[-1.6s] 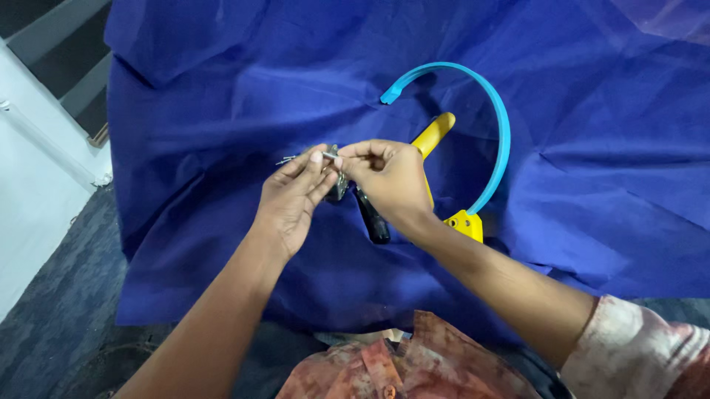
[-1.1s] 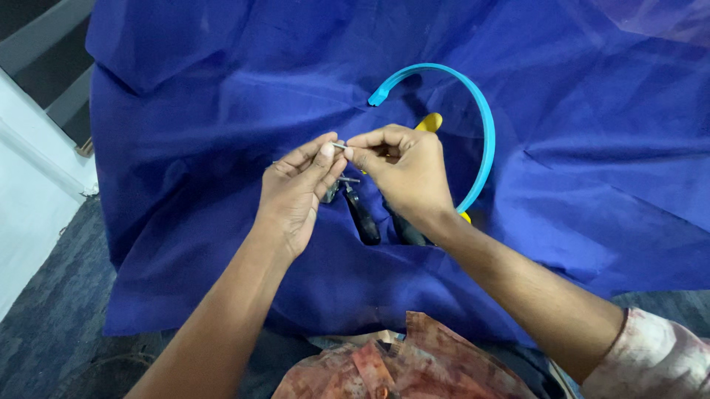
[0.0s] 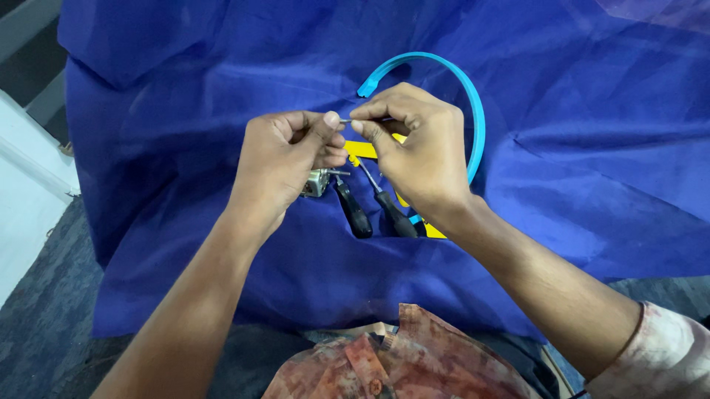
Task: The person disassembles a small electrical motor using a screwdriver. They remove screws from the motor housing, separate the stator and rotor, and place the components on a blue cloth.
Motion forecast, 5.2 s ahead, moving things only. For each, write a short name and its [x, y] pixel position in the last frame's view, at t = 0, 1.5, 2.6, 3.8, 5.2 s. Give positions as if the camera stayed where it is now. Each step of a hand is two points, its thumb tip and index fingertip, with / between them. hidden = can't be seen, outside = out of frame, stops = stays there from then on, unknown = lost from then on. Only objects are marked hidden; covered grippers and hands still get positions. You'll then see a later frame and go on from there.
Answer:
left hand: [336, 114]/[342, 130] [329, 128]/[331, 115] [330, 125]/[329, 117] [338, 132]/[342, 125] [343, 142]/[351, 144]
right hand: [359, 122]/[356, 113] [362, 116]/[353, 119] [347, 119]/[352, 136] [371, 104]/[356, 166] [359, 137]/[361, 150]

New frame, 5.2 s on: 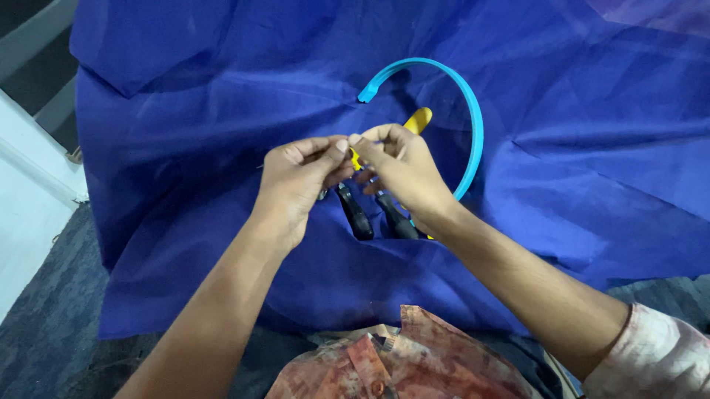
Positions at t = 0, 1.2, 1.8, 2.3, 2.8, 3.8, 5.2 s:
long thin metal screw: hidden [345, 157] [349, 150] [349, 157] [345, 162] [339, 171] hidden
motor body with copper windings and shaft: [314, 180] [314, 180] [314, 180] [314, 180] [314, 180] [314, 180] [281, 165]
silver motor end cover: [323, 193] [323, 193] [323, 193] [323, 193] [323, 193] [323, 193] [303, 168]
black-handled screwdriver: [352, 209] [352, 209] [352, 209] [352, 209] [352, 209] [352, 209] [339, 194]
left hand: [343, 144]/[351, 146] [339, 149]/[340, 140] [351, 155]/[354, 150] [347, 165]/[351, 152] [342, 154]/[342, 158] [341, 172]/[345, 165] [320, 188]/[271, 170]
right hand: [359, 139]/[361, 153] [356, 138]/[359, 177] [359, 140]/[359, 171] [358, 145]/[354, 173] [353, 140]/[353, 170] [350, 158]/[347, 184] [347, 215]/[363, 198]

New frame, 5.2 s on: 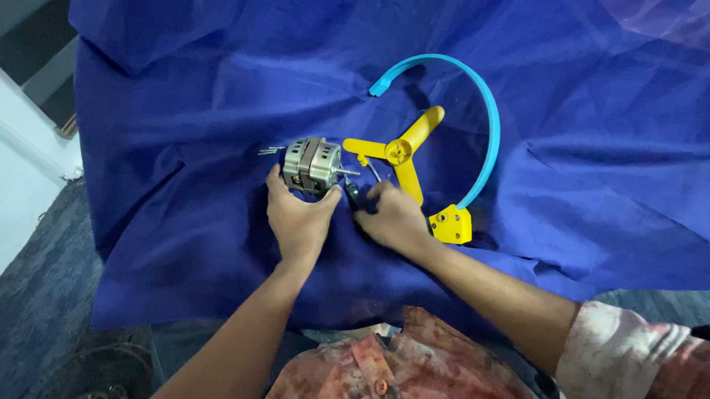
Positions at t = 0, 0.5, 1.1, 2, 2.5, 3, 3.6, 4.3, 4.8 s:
motor body with copper windings and shaft: [302, 163] [306, 160] [303, 173] [295, 179] [300, 178] [299, 181] [306, 182] [319, 173] [319, 173]
silver motor end cover: [325, 167] [328, 163] [325, 175] [312, 176] [325, 181] [333, 177] [379, 160] [352, 181] [299, 188]
black-handled screwdriver: [354, 194] [370, 191] [373, 172] [367, 194] [383, 181] [383, 181] [383, 181] [364, 188] [353, 193]
left hand: [334, 186]/[283, 163] [334, 166]/[287, 150] [330, 198]/[287, 142] [296, 190]/[280, 163] [309, 195]/[297, 160] [288, 177]/[293, 162] [275, 177]/[285, 165] [320, 185]/[323, 191] [290, 180]/[292, 167]
right hand: [358, 214]/[374, 197] [372, 203]/[372, 212] [376, 184]/[383, 202] [366, 209]/[373, 190] [313, 213]/[334, 151] [328, 208]/[340, 146] [387, 154]/[373, 163] [337, 209]/[358, 152] [355, 212]/[371, 211]

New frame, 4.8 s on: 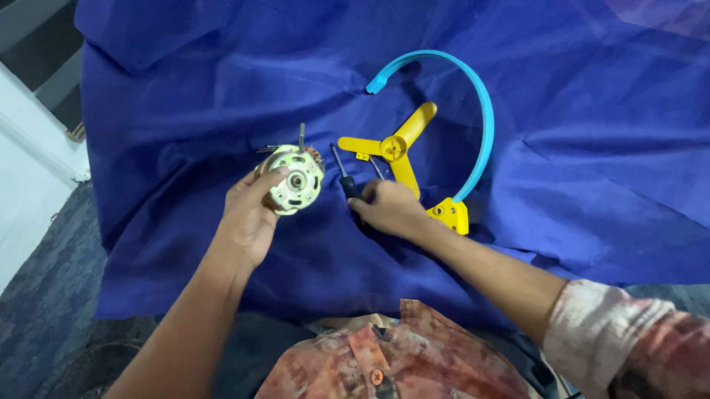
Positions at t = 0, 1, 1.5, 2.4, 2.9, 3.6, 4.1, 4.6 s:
silver motor end cover: [293, 180] [293, 176] [291, 174] [281, 186] [282, 186] [278, 192] [276, 197] [275, 198]
black-handled screwdriver: [348, 186] [360, 168] [364, 169] [361, 168] [359, 167] [362, 163] [356, 169] [360, 169]
left hand: [284, 172]/[287, 160] [262, 156]/[277, 154] [248, 164]/[277, 153] [273, 173]/[280, 162] [277, 176]/[281, 163] [274, 180]/[278, 174] [265, 180]/[271, 178] [265, 176]/[273, 179]
right hand: [351, 205]/[367, 204] [376, 177]/[381, 183] [378, 179]/[384, 180] [373, 179]/[373, 182] [379, 168]/[378, 170] [375, 173]/[375, 158] [367, 175]/[376, 155] [373, 155]/[382, 163]

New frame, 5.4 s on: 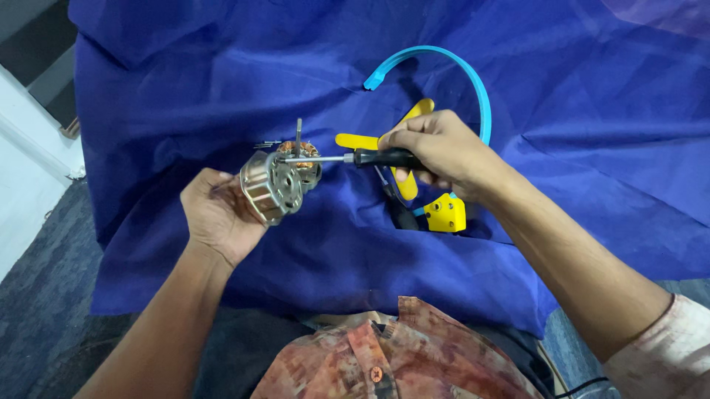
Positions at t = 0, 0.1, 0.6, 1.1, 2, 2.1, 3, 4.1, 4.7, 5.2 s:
silver motor end cover: [272, 186] [272, 184] [286, 174] [289, 176] [284, 174] [284, 173] [284, 171] [289, 166] [298, 162] [296, 162]
black-handled screwdriver: [364, 158] [363, 154] [363, 161] [364, 162] [361, 164] [360, 159] [365, 169] [374, 159] [388, 158] [388, 166]
left hand: [234, 165]/[259, 161] [236, 154]/[265, 154] [264, 157]/[276, 163] [271, 163]/[274, 159] [265, 160]/[257, 152] [265, 158]/[255, 151] [269, 161]/[270, 151] [275, 149]/[272, 141] [288, 148]/[279, 138] [289, 152]/[279, 140]
right hand: [390, 139]/[383, 151] [384, 135]/[378, 138] [382, 146]/[382, 144] [382, 150]/[385, 138] [376, 150]/[374, 141] [380, 163]/[375, 128] [381, 155]/[377, 144] [395, 150]/[393, 138] [411, 133]/[417, 123] [405, 155]/[406, 176]

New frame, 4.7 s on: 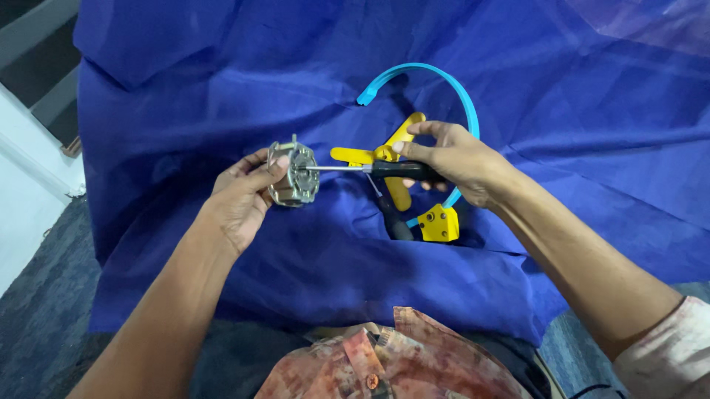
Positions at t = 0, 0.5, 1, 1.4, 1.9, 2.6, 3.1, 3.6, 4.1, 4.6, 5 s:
silver motor end cover: [293, 174] [292, 174] [288, 186] [283, 185] [277, 184] [277, 189] [278, 177] [277, 176] [280, 176] stops
black-handled screwdriver: [379, 168] [379, 176] [371, 181] [374, 206] [358, 184] [360, 184] [364, 182] [365, 175] [368, 173] [371, 175] [375, 171]
left hand: [283, 161]/[275, 151] [284, 164]/[275, 153] [277, 166]/[269, 159] [276, 171]/[261, 161] [266, 169]/[257, 162] [264, 171]/[251, 166] [268, 163]/[251, 157] [268, 162]/[251, 156] [270, 162]/[253, 157] [272, 161]/[255, 154] [274, 161]/[261, 156]
right hand: [400, 145]/[407, 135] [395, 165]/[397, 186] [375, 186]/[383, 196] [380, 184]/[379, 232] [369, 189]/[367, 181] [363, 200]/[363, 176] [372, 185]/[374, 178] [381, 171]/[377, 157] [381, 166]/[377, 153] [387, 166]/[379, 154] [389, 162]/[383, 149]

